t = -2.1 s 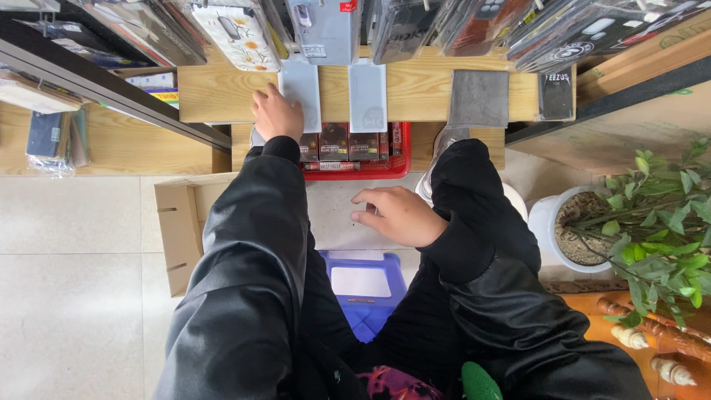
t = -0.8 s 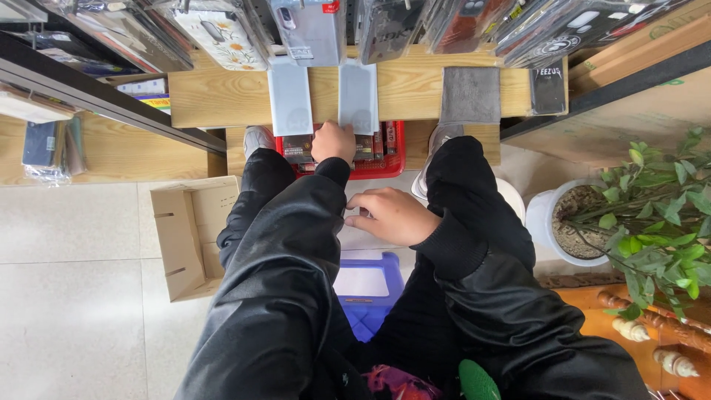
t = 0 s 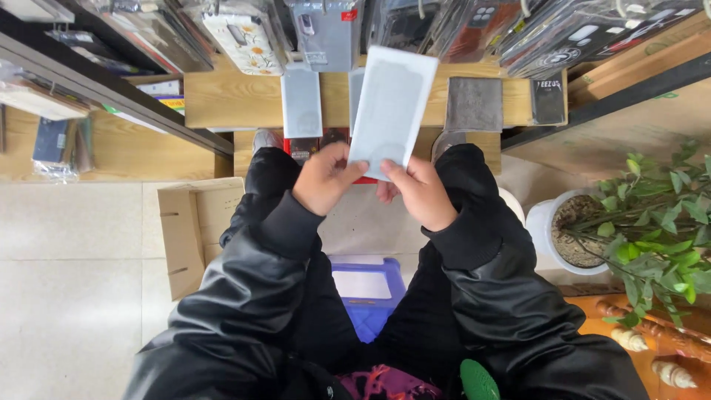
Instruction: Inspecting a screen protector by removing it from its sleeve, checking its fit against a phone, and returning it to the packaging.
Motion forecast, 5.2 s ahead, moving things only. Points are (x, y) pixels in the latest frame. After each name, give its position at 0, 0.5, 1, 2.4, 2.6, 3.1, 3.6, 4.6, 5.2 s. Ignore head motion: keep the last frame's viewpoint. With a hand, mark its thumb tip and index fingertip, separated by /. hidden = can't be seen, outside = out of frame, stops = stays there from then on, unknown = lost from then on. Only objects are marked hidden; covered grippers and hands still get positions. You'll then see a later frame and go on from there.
translucent white sleeve: (391, 113) (329, 181) (344, 183) (358, 200) (388, 222) (398, 235) (393, 228) (372, 219) (354, 198)
black glossy screen protector: hidden hidden hidden (358, 131) (406, 163) (427, 169) (412, 135) (374, 192) (356, 189)
left hand: (366, 157)/(360, 157) (273, 139)/(366, 156) (287, 140)/(379, 169) (366, 179)/(397, 176) (404, 207)/(425, 194) (419, 219)/(437, 202) (392, 205)/(427, 187) (351, 153)/(402, 166) (330, 147)/(376, 144)
right hand: (381, 162)/(377, 187) (343, 223)/(346, 243) (345, 223)/(348, 234) (417, 180)/(390, 157) (426, 154)/(413, 156) (452, 142)/(429, 130) (452, 80)/(405, 67) (422, 113)/(380, 107) (385, 177)/(376, 130)

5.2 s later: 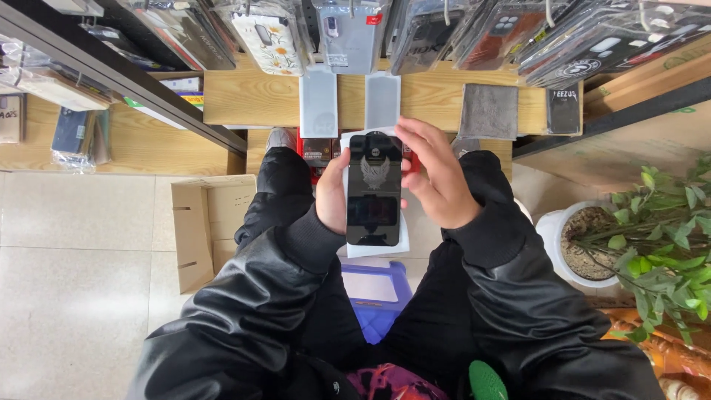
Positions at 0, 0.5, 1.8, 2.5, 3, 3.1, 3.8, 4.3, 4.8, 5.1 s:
black glossy screen protector: (374, 189) (378, 191) (373, 187) (377, 194) (367, 183) (371, 187) (376, 193) (367, 182) (384, 201) (383, 199)
left hand: (351, 146)/(395, 146) (355, 154)/(389, 149) (345, 147)/(385, 142) (354, 156)/(385, 152) (341, 137)/(395, 140) (346, 138)/(399, 139) (351, 149)/(392, 146) (342, 131)/(394, 140) (369, 155)/(406, 166) (369, 149)/(407, 159)
right hand: (405, 179)/(397, 132) (397, 192)/(380, 145) (389, 222)/(358, 185) (393, 209)/(375, 156) (371, 242)/(342, 198) (376, 230)/(348, 186) (387, 227)/(363, 172) (369, 237)/(341, 193) (391, 190)/(377, 143) (394, 181)/(385, 133)

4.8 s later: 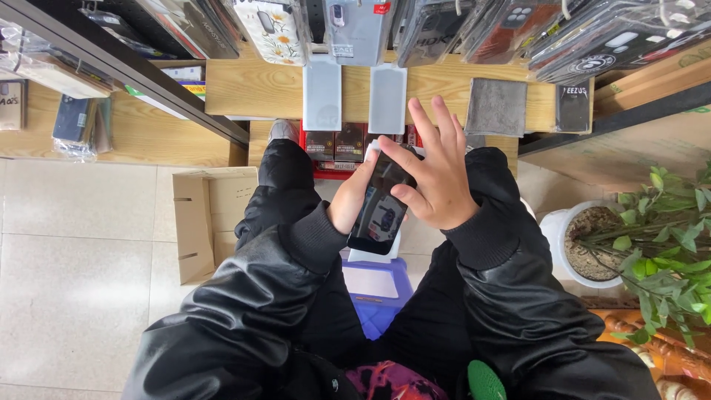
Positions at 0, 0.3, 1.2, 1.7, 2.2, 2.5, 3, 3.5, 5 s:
translucent white sleeve: (380, 203) (381, 203) (374, 185) (341, 157) (326, 149) (331, 150) (341, 171) (340, 168) (342, 174)
black glossy screen protector: (384, 199) (383, 197) (375, 180) (339, 150) (324, 142) (328, 142) (351, 154) (338, 152) (360, 158)
left hand: (370, 151)/(408, 163) (370, 146)/(409, 156) (351, 133)/(397, 142) (299, 111)/(355, 108) (283, 115)/(328, 97) (286, 113)/(316, 87) (305, 120)/(331, 96) (289, 119)/(326, 96) (332, 127)/(347, 106)
right hand: (392, 188)/(378, 139) (395, 179)/(387, 129) (402, 180)/(399, 120) (388, 220)/(367, 162) (391, 240)/(362, 187) (383, 251)/(356, 199) (383, 259)/(357, 211) (399, 246)/(376, 197) (389, 260)/(361, 215)

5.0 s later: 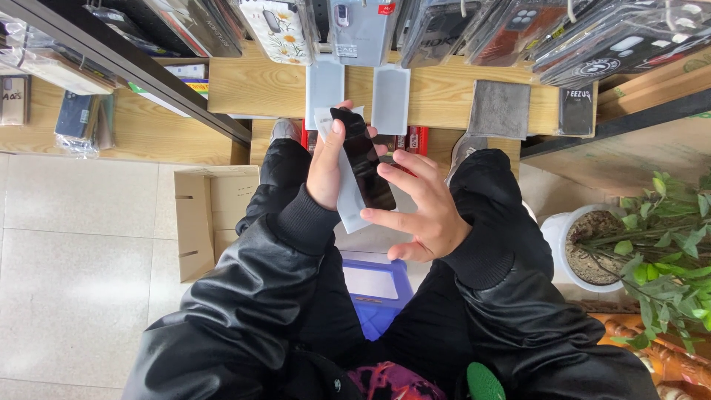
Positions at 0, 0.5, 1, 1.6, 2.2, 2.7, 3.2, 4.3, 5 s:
translucent white sleeve: (345, 174) (365, 187) (378, 182) (380, 156) (361, 165) (360, 168) (365, 171) stops
black glossy screen protector: (363, 159) (385, 178) (395, 187) (393, 173) (430, 167) (447, 167) (443, 166) stops
left hand: (337, 128)/(351, 106) (387, 167)/(387, 110) (419, 208)/(406, 125) (419, 194)/(386, 111) (369, 150)/(384, 119) (367, 156)/(391, 137) (380, 155)/(395, 134) (389, 149)/(405, 136) (382, 149)/(404, 131)
right hand: (391, 261)/(364, 216) (404, 219)/(379, 176) (424, 187)/(409, 142) (402, 163)/(394, 140) (476, 134)/(404, 130) (491, 146)/(425, 139) (486, 144)/(410, 152) (481, 139)/(406, 149) (485, 135)/(413, 141)

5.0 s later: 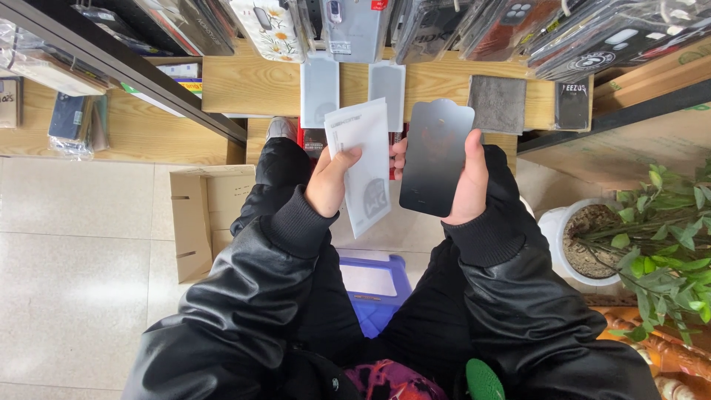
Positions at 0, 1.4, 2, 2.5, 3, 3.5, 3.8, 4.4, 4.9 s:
translucent white sleeve: (360, 167) (370, 170) (383, 167) (376, 189) (374, 189) (375, 189) (379, 172) (386, 170) (378, 194)
black glossy screen protector: (435, 157) (434, 161) (448, 157) (440, 157) (461, 140) (451, 140) (447, 141) (422, 144) (386, 144)
left hand: (376, 145)/(398, 126) (371, 133)/(377, 151) (384, 161)/(384, 158) (385, 163)/(397, 148) (382, 158)/(388, 156) (384, 159)/(389, 157) (390, 164)/(396, 159) (394, 164)/(397, 161) (382, 152)/(381, 152)
right hand: (480, 129)/(408, 137) (474, 148)/(411, 141) (480, 158)/(473, 94) (475, 143)/(471, 94) (503, 124)/(500, 94) (490, 123)/(490, 103) (480, 121)/(487, 108) (406, 154)/(440, 113) (387, 174)/(394, 133)

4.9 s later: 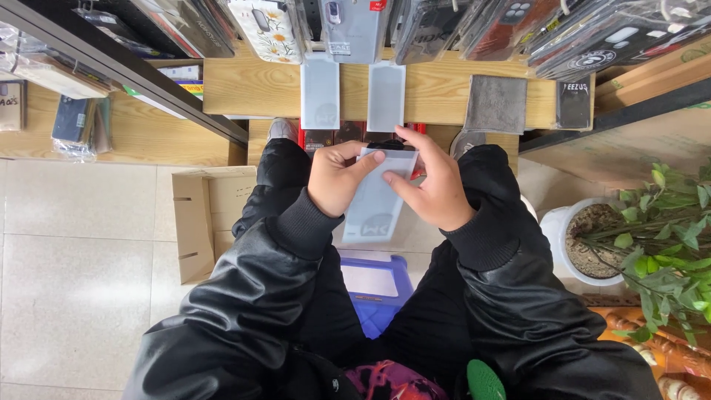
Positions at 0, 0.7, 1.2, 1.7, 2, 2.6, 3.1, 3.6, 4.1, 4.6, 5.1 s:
translucent white sleeve: (378, 196) (377, 201) (381, 191) (378, 194) (377, 184) (369, 171) (383, 180) (388, 197) (381, 181) (371, 179) (384, 161)
left hand: (381, 153)/(381, 154) (386, 150)/(387, 149) (391, 166)/(389, 161) (391, 164)/(388, 161) (381, 148)/(378, 146) (339, 127)/(354, 139) (375, 138)/(377, 158) (395, 155)/(386, 176) (360, 129)/(364, 146) (350, 132)/(355, 149) (364, 139)/(368, 141)
right hand: (387, 175)/(393, 134) (389, 179)/(392, 157) (395, 168)/(400, 149) (393, 171)/(393, 157) (385, 173)/(388, 147) (364, 202)/(355, 192) (379, 178)/(374, 182) (400, 157)/(402, 171) (385, 169)/(383, 181) (364, 196)/(356, 199) (378, 169)/(375, 179)

